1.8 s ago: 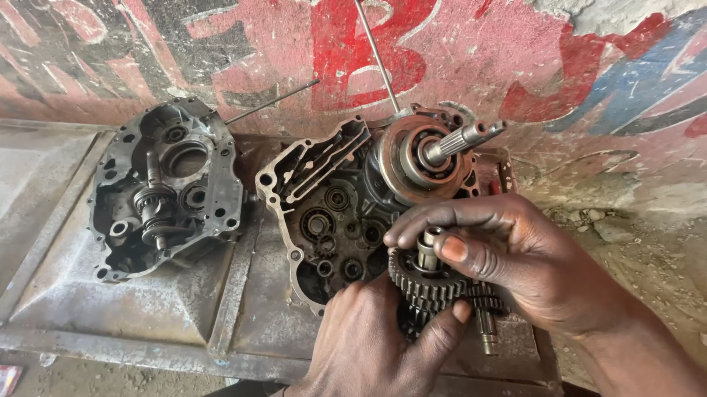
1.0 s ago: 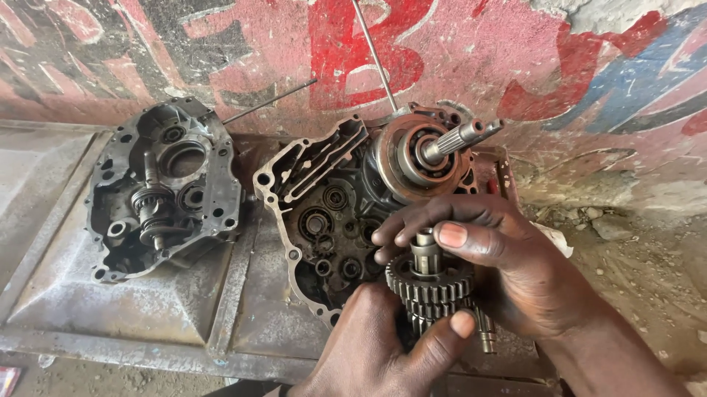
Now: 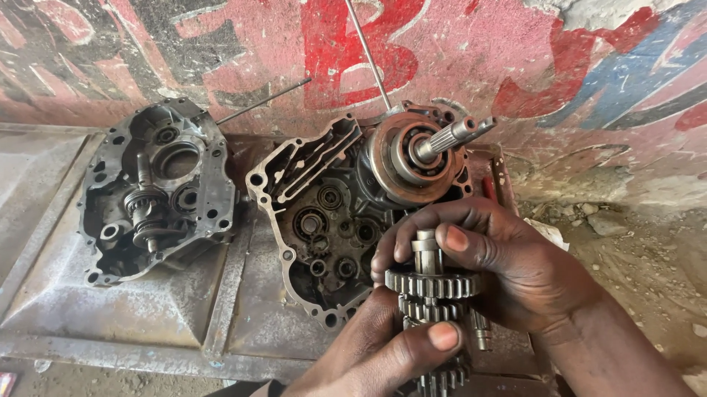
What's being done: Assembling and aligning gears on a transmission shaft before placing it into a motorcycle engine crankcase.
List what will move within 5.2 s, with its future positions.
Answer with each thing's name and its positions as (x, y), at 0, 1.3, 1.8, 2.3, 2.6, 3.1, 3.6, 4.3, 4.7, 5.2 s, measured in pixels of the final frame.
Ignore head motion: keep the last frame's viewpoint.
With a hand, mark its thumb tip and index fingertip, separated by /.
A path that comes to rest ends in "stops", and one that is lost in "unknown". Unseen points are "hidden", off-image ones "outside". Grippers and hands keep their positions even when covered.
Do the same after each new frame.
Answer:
transmission shaft with gears: (433, 316) (435, 322) (435, 314) (431, 314) (435, 318) (437, 327) (423, 306) (415, 300) (419, 307) (425, 309)
left hand: (446, 331)/(453, 291) (462, 328)/(454, 323) (458, 320)/(451, 306) (458, 319)/(438, 330) (462, 328)/(443, 332) (457, 337)/(468, 295) (452, 315)/(426, 290) (446, 307)/(421, 282) (448, 317)/(434, 278) (456, 318)/(419, 306)
right hand: (443, 238)/(399, 256) (444, 253)/(403, 255) (435, 249)/(405, 251) (434, 247)/(400, 253) (445, 255)/(407, 263) (454, 259)/(410, 270) (440, 248)/(402, 242) (417, 238)/(379, 245) (434, 242)/(387, 244) (429, 248)/(403, 245)

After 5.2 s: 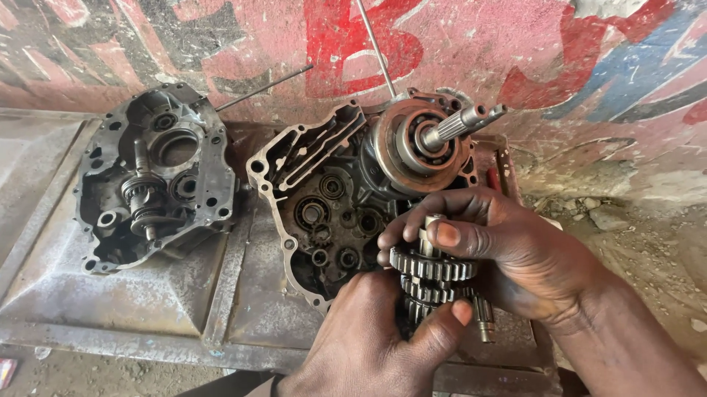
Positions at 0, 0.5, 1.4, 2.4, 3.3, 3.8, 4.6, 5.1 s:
transmission shaft with gears: (430, 298) (431, 300) (429, 300) (397, 263) (462, 199) (539, 161) (520, 170) (507, 178)
large loose steel gear: hidden hidden hidden hidden (360, 303) (386, 246) (378, 237) (377, 237)
left hand: (461, 307)/(422, 296) (461, 313)/(429, 293) (457, 310)/(428, 292) (435, 255)/(404, 294) (337, 188)/(395, 217) (381, 257)/(392, 201) (359, 239)/(370, 210) (337, 243)/(362, 222)
right hand: (437, 235)/(409, 233) (451, 232)/(406, 241) (451, 226)/(398, 238) (417, 259)/(379, 190) (495, 177)/(474, 139) (602, 112)/(556, 104) (576, 117)/(545, 119) (552, 130)/(528, 128)

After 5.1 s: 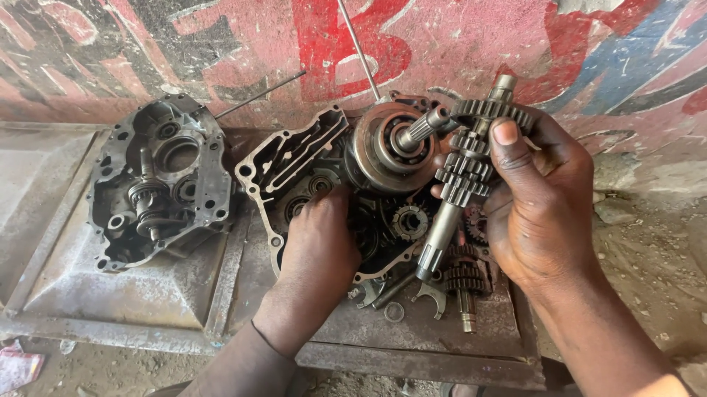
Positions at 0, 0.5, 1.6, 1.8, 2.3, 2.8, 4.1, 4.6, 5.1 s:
transmission shaft with gears: (466, 174) (446, 192) (388, 218) (385, 220) (385, 225) (385, 226) (366, 235) (366, 238) (365, 241)
left hand: (324, 239)/(347, 219) (361, 192)/(398, 184) (384, 235)/(391, 195) (390, 241)/(390, 192) (394, 245)/(391, 192) (400, 249)/(380, 197) (358, 212)/(362, 178) (356, 211)/(362, 186) (353, 214)/(362, 192)
right hand: (500, 129)/(486, 127) (465, 175)/(470, 125) (414, 199)/(393, 185) (417, 198)/(393, 184) (418, 207)/(395, 186) (416, 208)/(390, 184) (387, 216)/(386, 184) (381, 210)/(385, 189) (379, 218)/(386, 198)

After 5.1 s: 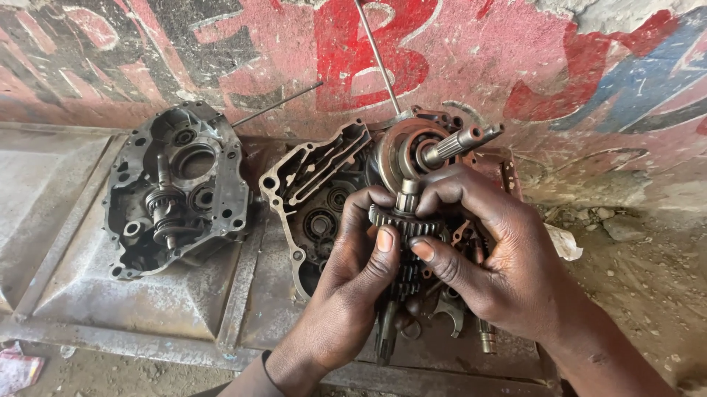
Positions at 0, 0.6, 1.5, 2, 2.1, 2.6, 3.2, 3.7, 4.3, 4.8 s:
transmission shaft with gears: (400, 262) (399, 256) (408, 262) (398, 265) (398, 263) (396, 260) (379, 269) (371, 269) stops
left hand: (389, 235)/(395, 211) (370, 212)/(390, 203) (428, 271)/(412, 217) (389, 242)/(396, 209) (391, 231)/(396, 204) (377, 219)/(404, 217) (377, 214)/(393, 223) (362, 205)/(415, 225) (361, 237)/(389, 231) (362, 222)/(384, 215)
right hand: (417, 241)/(421, 219) (440, 224)/(414, 207) (437, 208)/(421, 211) (412, 241)/(402, 204) (416, 230)/(408, 204) (411, 211)/(404, 195) (406, 218)/(410, 222) (409, 219)/(412, 221) (407, 234)/(414, 226) (405, 237)/(404, 207)

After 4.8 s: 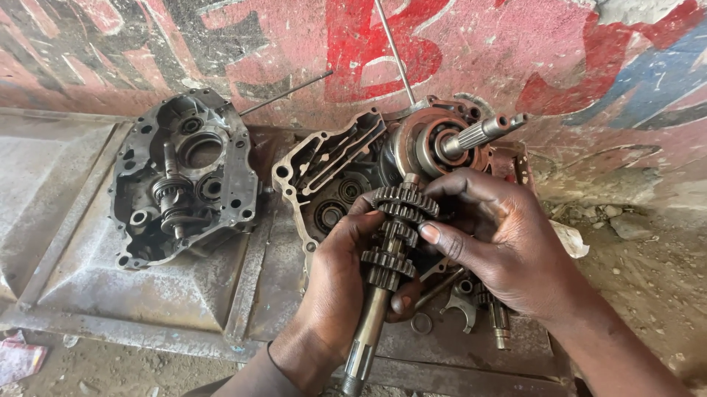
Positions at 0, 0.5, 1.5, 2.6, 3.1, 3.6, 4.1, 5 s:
transmission shaft with gears: (387, 267) (382, 264) (385, 268) (445, 260) (446, 250) (451, 240) (439, 234) (427, 246)
left hand: (378, 217)/(401, 210) (374, 207)/(414, 239) (363, 196)/(415, 198) (425, 287)/(429, 237) (449, 279)/(418, 196) (456, 280)/(407, 198) (433, 251)/(412, 195) (405, 233)/(404, 192)
right hand: (424, 233)/(422, 202) (430, 215)/(413, 198) (431, 210)/(425, 220) (509, 274)/(422, 183) (504, 277)/(436, 184) (505, 263)/(444, 175) (482, 239)/(425, 176) (470, 238)/(421, 181)

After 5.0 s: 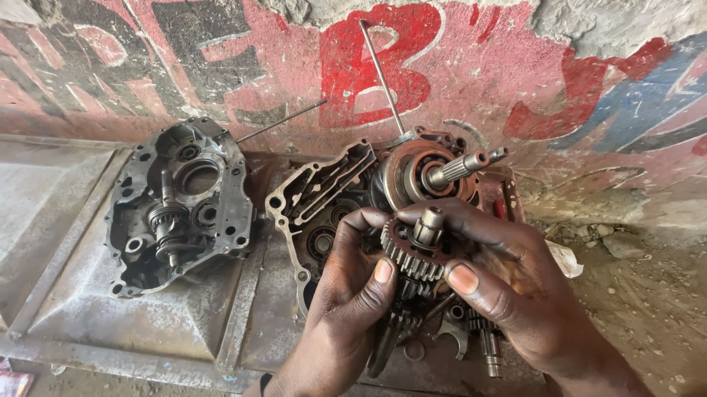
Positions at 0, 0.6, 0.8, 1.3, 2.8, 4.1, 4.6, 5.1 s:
transmission shaft with gears: (411, 278) (396, 298) (395, 297) (397, 296) (403, 301) (393, 301) (393, 300) (395, 295)
left hand: (390, 266)/(390, 223) (387, 244)/(406, 247) (380, 246)/(410, 250) (379, 242)/(433, 264) (393, 259)/(393, 237) (383, 262)/(405, 240) (393, 254)/(399, 236) (410, 266)/(368, 210)
right hand: (449, 272)/(405, 214) (431, 229)/(413, 255) (432, 220)/(415, 244) (432, 215)/(404, 234) (444, 224)/(420, 219) (426, 228)/(406, 233) (426, 223)/(406, 235) (423, 231)/(415, 252)

